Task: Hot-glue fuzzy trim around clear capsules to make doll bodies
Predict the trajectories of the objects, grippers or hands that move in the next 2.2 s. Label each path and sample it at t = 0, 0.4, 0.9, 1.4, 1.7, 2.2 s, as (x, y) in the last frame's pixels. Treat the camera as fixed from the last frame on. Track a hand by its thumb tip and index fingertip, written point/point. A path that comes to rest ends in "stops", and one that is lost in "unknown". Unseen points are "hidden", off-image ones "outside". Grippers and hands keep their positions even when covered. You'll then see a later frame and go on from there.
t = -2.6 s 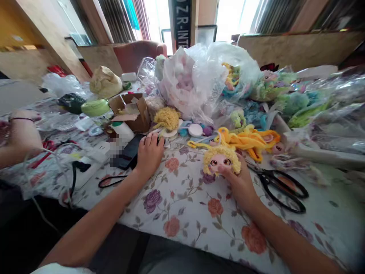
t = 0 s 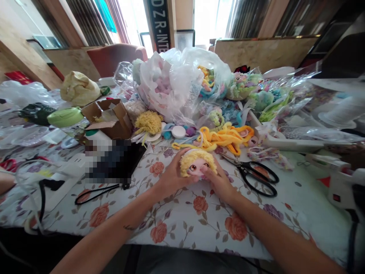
doll-face capsule with yellow hair: (197, 165) (179, 152) (173, 152) (168, 150) (150, 138) (157, 141)
black scissors: (250, 172) (250, 172) (250, 172) (251, 169) (240, 175) (228, 154)
left hand: (199, 178)/(192, 148) (174, 153)/(178, 155) (164, 149)/(171, 146) (159, 146)/(168, 141) (142, 135)/(152, 133) (150, 137)/(159, 135)
right hand: (203, 164)/(200, 149) (199, 168)/(193, 151) (224, 154)/(224, 150) (227, 160)/(226, 155) (214, 175)/(210, 172) (208, 160)/(204, 158)

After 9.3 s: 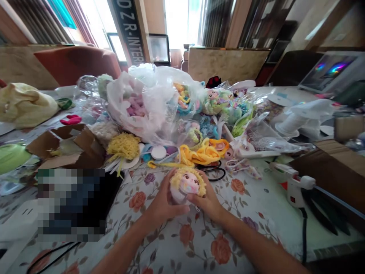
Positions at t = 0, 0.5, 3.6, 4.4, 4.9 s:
doll-face capsule with yellow hair: (186, 185) (174, 190) (155, 229) hidden hidden
yellow fuzzy trim strip: (173, 164) (173, 164) (197, 187) (190, 183) (238, 168)
left hand: (187, 207)/(177, 170) (173, 190)/(171, 183) (147, 229)/(167, 192) unknown
right hand: (186, 199)/(191, 172) (189, 194)/(189, 171) (220, 176)/(221, 181) (201, 182)/(196, 173) (258, 158)/(256, 156)

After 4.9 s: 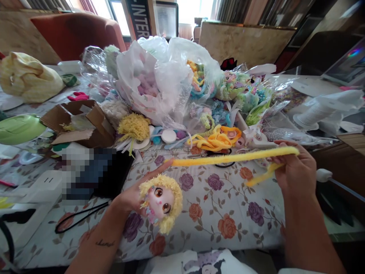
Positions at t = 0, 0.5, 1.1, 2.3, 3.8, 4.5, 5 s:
doll-face capsule with yellow hair: hidden (176, 198) (176, 194) (186, 169) (185, 172) stops
yellow fuzzy trim strip: (251, 156) (238, 168) (236, 174) (239, 170) stops
right hand: (277, 146)/(275, 144) (268, 169)/(259, 158) (218, 169)/(216, 174) (195, 166)/(194, 158) (197, 168)/(197, 164) (201, 162)/(199, 165) (201, 166)/(199, 166)

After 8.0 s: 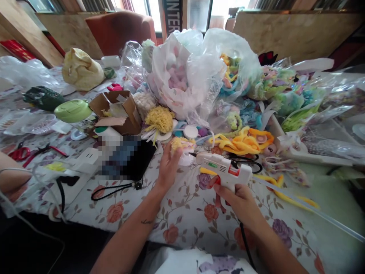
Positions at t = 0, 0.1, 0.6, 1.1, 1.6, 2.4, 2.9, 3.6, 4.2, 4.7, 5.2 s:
white hot glue gun: (225, 170) (225, 170) (227, 170) (229, 171) stops

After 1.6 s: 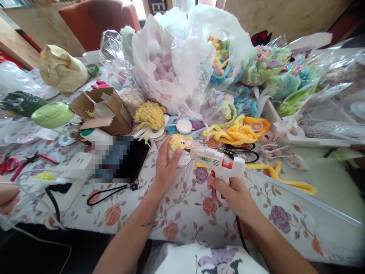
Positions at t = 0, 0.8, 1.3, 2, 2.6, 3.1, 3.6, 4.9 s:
left hand: (179, 148)/(173, 135) (178, 149)/(171, 135) (177, 148)/(171, 135) (176, 148)/(169, 135) (175, 147)/(172, 137) (174, 146)/(169, 136) (170, 145)/(174, 140) (170, 140)/(178, 142)
right hand: (207, 176)/(210, 185) (208, 176)/(210, 183) (208, 175)/(212, 185) (207, 177)/(212, 186) (208, 176)/(209, 181) (210, 176)/(208, 177) (210, 177)/(212, 185) (212, 175)/(212, 177)

